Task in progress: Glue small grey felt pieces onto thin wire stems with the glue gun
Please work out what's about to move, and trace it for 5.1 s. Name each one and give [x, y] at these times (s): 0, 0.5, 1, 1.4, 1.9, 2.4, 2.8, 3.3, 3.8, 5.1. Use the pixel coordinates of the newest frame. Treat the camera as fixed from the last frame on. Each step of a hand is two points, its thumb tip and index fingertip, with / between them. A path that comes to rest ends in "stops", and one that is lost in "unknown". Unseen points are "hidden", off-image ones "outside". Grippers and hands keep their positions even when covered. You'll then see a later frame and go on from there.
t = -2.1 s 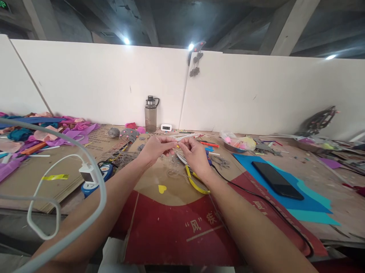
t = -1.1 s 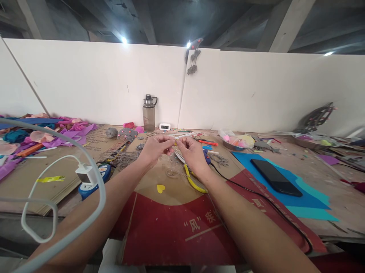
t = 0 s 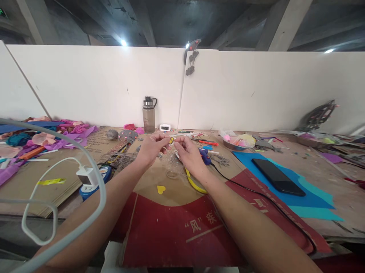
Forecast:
thin wire stem with small yellow felt piece: [172, 140] [155, 131] [141, 130] [129, 129] [149, 129] [159, 135] [158, 134] [158, 131] stops
blue hot glue gun: [205, 156] [205, 156] [205, 156] [205, 156] [201, 154] [204, 142] [196, 127] [181, 135] stops
left hand: [173, 138]/[171, 141] [155, 131]/[155, 132] [141, 129]/[140, 130] [127, 127]/[127, 129] [148, 128]/[149, 129] [159, 132]/[159, 134] [158, 132]/[157, 134] [158, 130]/[158, 132] [160, 131]/[159, 131] [162, 131]/[160, 132]
right hand: [175, 142]/[175, 142] [172, 149]/[170, 153] [183, 139]/[182, 145] [184, 148]/[186, 154] [203, 151]/[207, 155] [202, 148]/[203, 148] [192, 141]/[194, 135] [180, 144]/[178, 139] [180, 143]/[179, 136] [180, 144]/[180, 140]

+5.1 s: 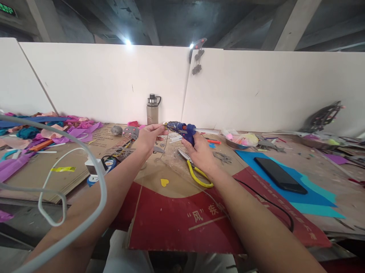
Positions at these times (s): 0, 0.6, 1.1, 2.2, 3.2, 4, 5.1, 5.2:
thin wire stem with small yellow felt piece: [165, 125] [166, 125] [164, 126] [180, 133] [180, 135] [180, 136] [156, 125] [159, 126]
blue hot glue gun: [185, 130] [185, 130] [198, 126] [212, 154] [212, 154] [212, 154] [203, 150] [203, 149]
left hand: [166, 126]/[164, 127] [166, 126]/[164, 127] [164, 126]/[163, 127] [180, 133]/[179, 134] [180, 134]/[178, 139] [182, 136]/[178, 140] [157, 125]/[153, 128] [160, 127]/[156, 129]
right hand: [183, 139]/[184, 135] [183, 139]/[184, 135] [195, 131]/[196, 134] [182, 137]/[182, 138] [182, 137]/[183, 142] [182, 137]/[181, 141] [204, 147]/[207, 152] [204, 150]/[207, 153]

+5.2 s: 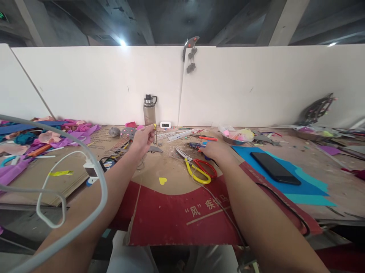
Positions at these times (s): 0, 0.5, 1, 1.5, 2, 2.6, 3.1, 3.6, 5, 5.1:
blue hot glue gun: [200, 147] [204, 130] [194, 130] [181, 129] [180, 130] [179, 130] [179, 130] [179, 131] [182, 128] [186, 126]
left hand: [156, 127]/[153, 129] [164, 130]/[160, 133] [159, 128]/[156, 131] [160, 127]/[158, 131] [161, 129]/[157, 133] [161, 129]/[158, 133] [161, 129]/[158, 132] [160, 130]/[157, 132] stops
right hand: [201, 148]/[204, 151] [198, 139]/[199, 139] unknown

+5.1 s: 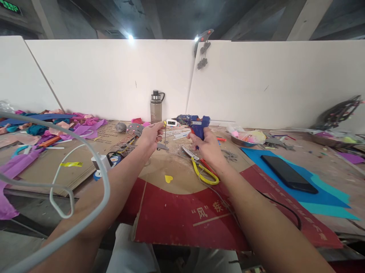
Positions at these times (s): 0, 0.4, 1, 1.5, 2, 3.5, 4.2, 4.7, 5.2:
thin wire stem with small yellow felt piece: [165, 124] [167, 124] [168, 124] [168, 125] [171, 125] [187, 137] [188, 138] [187, 137] [185, 137]
blue hot glue gun: [196, 124] [199, 121] [193, 125] [184, 133] [206, 138] [219, 149] stops
left hand: [167, 124]/[163, 126] [168, 125]/[165, 127] [169, 124]/[166, 127] [168, 125]/[166, 128] [173, 125]/[168, 128] [190, 135]/[186, 137] [191, 137]/[189, 138] [187, 139]/[186, 140] [184, 135]/[183, 137]
right hand: [191, 134]/[192, 130] [194, 132]/[196, 129] [189, 136]/[189, 127] [191, 140]/[184, 131] [203, 144]/[204, 146] [191, 131]/[192, 135] [191, 130]/[193, 136] [189, 133]/[191, 137] [189, 136]/[188, 138]

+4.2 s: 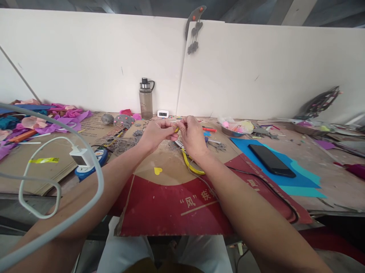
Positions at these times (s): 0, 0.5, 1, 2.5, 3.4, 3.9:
right hand: [179, 121]/[182, 127] [177, 123]/[179, 129] [177, 127]/[176, 129] [178, 129]/[177, 130] [176, 126]/[178, 128] [180, 127]/[180, 128]

